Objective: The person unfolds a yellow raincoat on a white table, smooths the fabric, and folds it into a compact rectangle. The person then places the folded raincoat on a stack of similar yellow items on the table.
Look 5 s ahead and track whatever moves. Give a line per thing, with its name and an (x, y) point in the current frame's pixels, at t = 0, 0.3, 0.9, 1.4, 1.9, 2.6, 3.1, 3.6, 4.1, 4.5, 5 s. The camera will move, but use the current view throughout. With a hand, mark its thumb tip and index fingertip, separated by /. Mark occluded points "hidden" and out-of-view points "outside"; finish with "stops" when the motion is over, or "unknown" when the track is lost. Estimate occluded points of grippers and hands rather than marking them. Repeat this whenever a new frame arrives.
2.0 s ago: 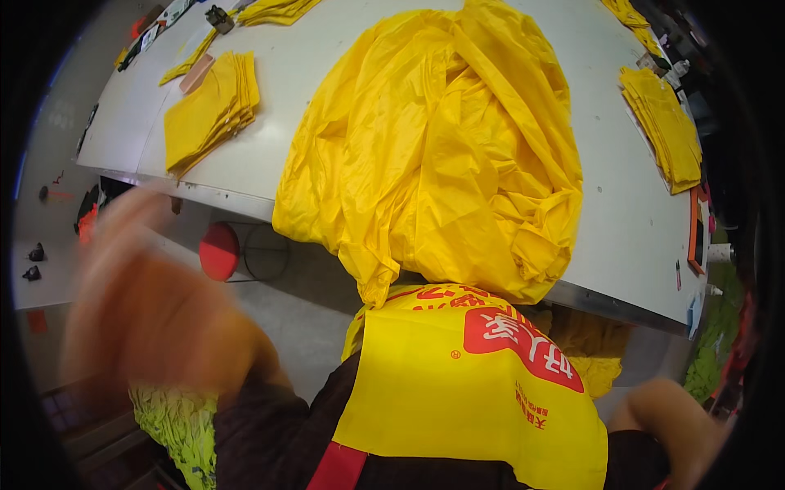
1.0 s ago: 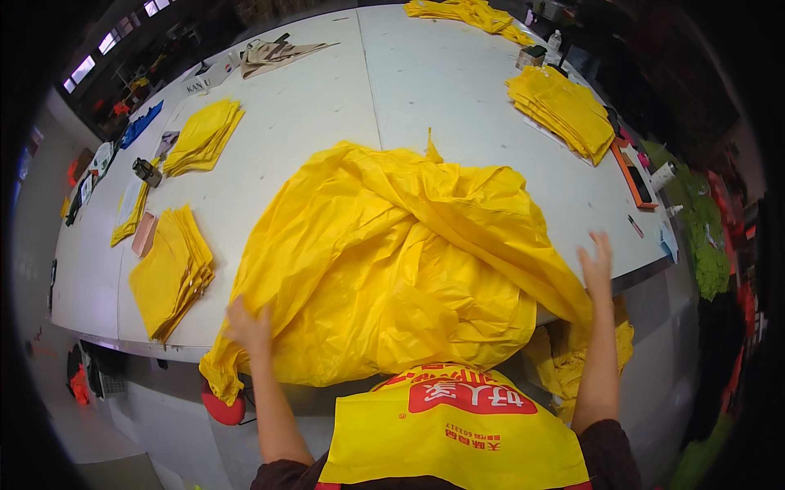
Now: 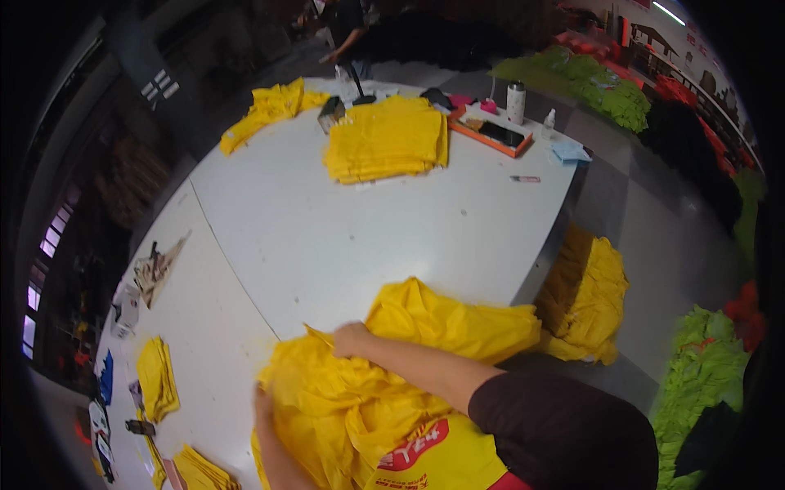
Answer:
yellow raincoat: (374, 380) (374, 363) (371, 380) (373, 373) (324, 367) (365, 413) (371, 414) (385, 402) (450, 466) (261, 397) (370, 345)
left hand: (269, 380)/(260, 377) (261, 375)/(265, 377) (340, 415)/(337, 421) (301, 346)/(308, 342) (276, 376)/(270, 359) (377, 440)/(380, 429) (313, 481)/(318, 481) (326, 430)/(318, 424) outside (103, 422)/(83, 412) (340, 452)/(317, 451)
right hand: (342, 348)/(347, 339) (326, 310)/(317, 309) (391, 311)/(390, 301) (329, 303)/(329, 267) (281, 251)/(278, 263) (369, 415)/(366, 406) (399, 401)/(386, 389) (431, 324)/(425, 289) (651, 281)/(629, 223) (354, 19)/outside (490, 337)/(483, 303)

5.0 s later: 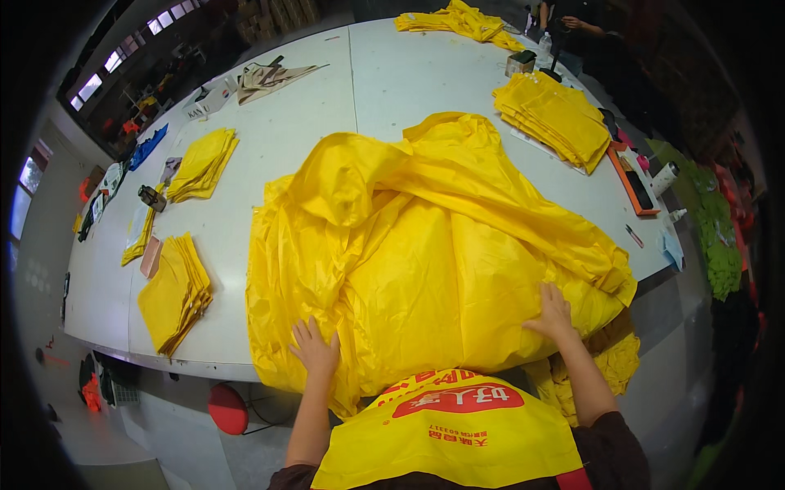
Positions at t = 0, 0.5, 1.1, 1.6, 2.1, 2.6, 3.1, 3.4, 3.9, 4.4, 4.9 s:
yellow raincoat: (423, 257) (432, 266) (431, 267) (459, 269) (458, 275) (443, 270) (443, 270) (443, 270) (443, 270) (443, 270) (420, 267)
pink thread snips: (634, 236) (634, 236) (634, 236) (634, 236) (631, 239) (577, 199) (477, 194) (469, 192) (463, 191) (462, 185) (470, 195)
left hand: (331, 332)/(309, 318) (268, 308)/(269, 303) (410, 343)/(406, 337) (393, 284)/(395, 263) (405, 306)/(406, 290) (445, 209)/(438, 197) (451, 203)/(444, 198) (450, 207)/(447, 204) (449, 208)/(449, 205) (448, 209)/(449, 206) (364, 183)/(346, 179)
right hand: (529, 319)/(542, 289) (573, 342)/(579, 340) (508, 237)/(497, 216) (443, 266)/(431, 234) (634, 245)/(635, 234) (579, 210)/(571, 207) (483, 208)/(485, 211) (477, 207)/(482, 208) (471, 207)/(480, 213) (473, 200)/(481, 207) (467, 215)/(481, 219)

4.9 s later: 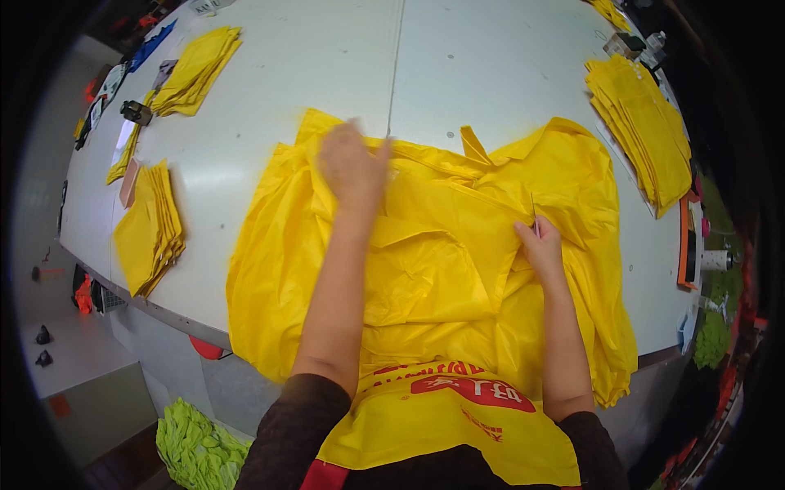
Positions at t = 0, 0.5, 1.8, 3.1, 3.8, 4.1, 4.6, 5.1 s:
yellow raincoat: (435, 251) (420, 259) (452, 269) (430, 285) stops
pink thread snips: (535, 220) (571, 209) (635, 273) stops
left hand: (388, 145)/(364, 134) (340, 212)/(319, 197) (303, 274)/(291, 260) unknown
right hand: (516, 225)/(530, 236) (558, 214)/(567, 223) (630, 271)/(635, 269) outside outside outside unknown

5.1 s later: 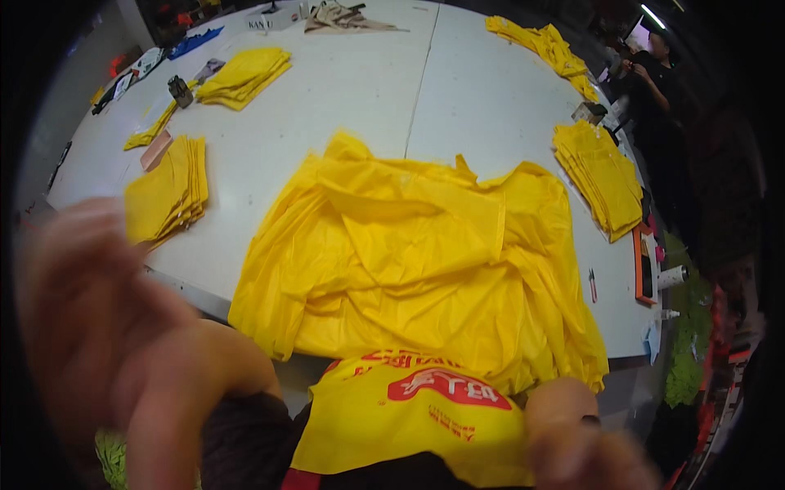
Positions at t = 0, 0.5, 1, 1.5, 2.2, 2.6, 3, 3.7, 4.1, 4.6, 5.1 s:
pink thread snips: (592, 285) (592, 285) (592, 285) (592, 285) (592, 285) (592, 285) (592, 285) (592, 285) (592, 285) (588, 290) (604, 273)
left hand: (201, 346)/(71, 296) (365, 210)/(362, 197) (350, 228)/(331, 237) (336, 211)/(331, 207) (448, 280)/(448, 255) (330, 217)/(314, 207) (394, 244)/(412, 218) (413, 230)/(414, 216) (427, 206)/(425, 202) (432, 185)/(427, 190) (423, 182)/(423, 185)

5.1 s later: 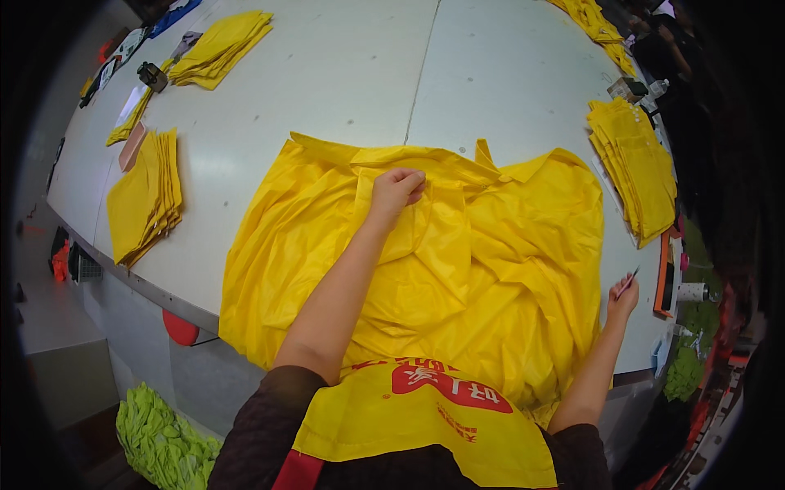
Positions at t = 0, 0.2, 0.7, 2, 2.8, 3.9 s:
yellow raincoat: (417, 263) (416, 265) (416, 265) (436, 271) (461, 283) (422, 275)
pink thread snips: (627, 283) (577, 234) (431, 205) (605, 305) stops
left hand: (421, 173)/(422, 176) (421, 174)/(423, 178) (420, 176)/(421, 179) (357, 297)/(386, 272) (394, 259)/(389, 244) (406, 242)/(394, 239)
right hand: (632, 276)/(626, 275) (590, 223)/(579, 220) (443, 199)/(423, 208) (523, 290)/(529, 262) (423, 244)/(432, 240) (419, 253)/(414, 239)

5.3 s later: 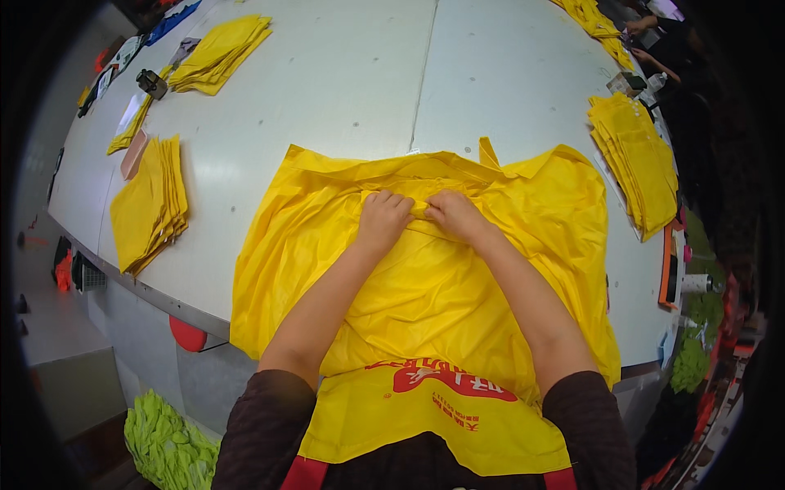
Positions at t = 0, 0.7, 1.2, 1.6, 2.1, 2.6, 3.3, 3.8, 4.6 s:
yellow raincoat: (426, 269) (416, 264) (416, 256) (412, 253) (420, 251) (424, 248) (429, 246) (431, 244) (443, 249)
left hand: (413, 218)/(412, 205) (408, 189)/(413, 173) (416, 198)/(412, 179) (419, 193)/(416, 177) (416, 172)/(404, 171) (444, 183)/(450, 172) (449, 186)/(444, 175) (460, 194)/(458, 183) (469, 183)/(470, 172)
right hand: (429, 214)/(430, 207) (423, 167)/(426, 163) (397, 154)/(400, 153) (383, 145)/(388, 143) (465, 147)/(465, 149) (457, 154)/(458, 154) (457, 147)/(458, 149) (452, 147)/(460, 152) (485, 183)/(485, 175)

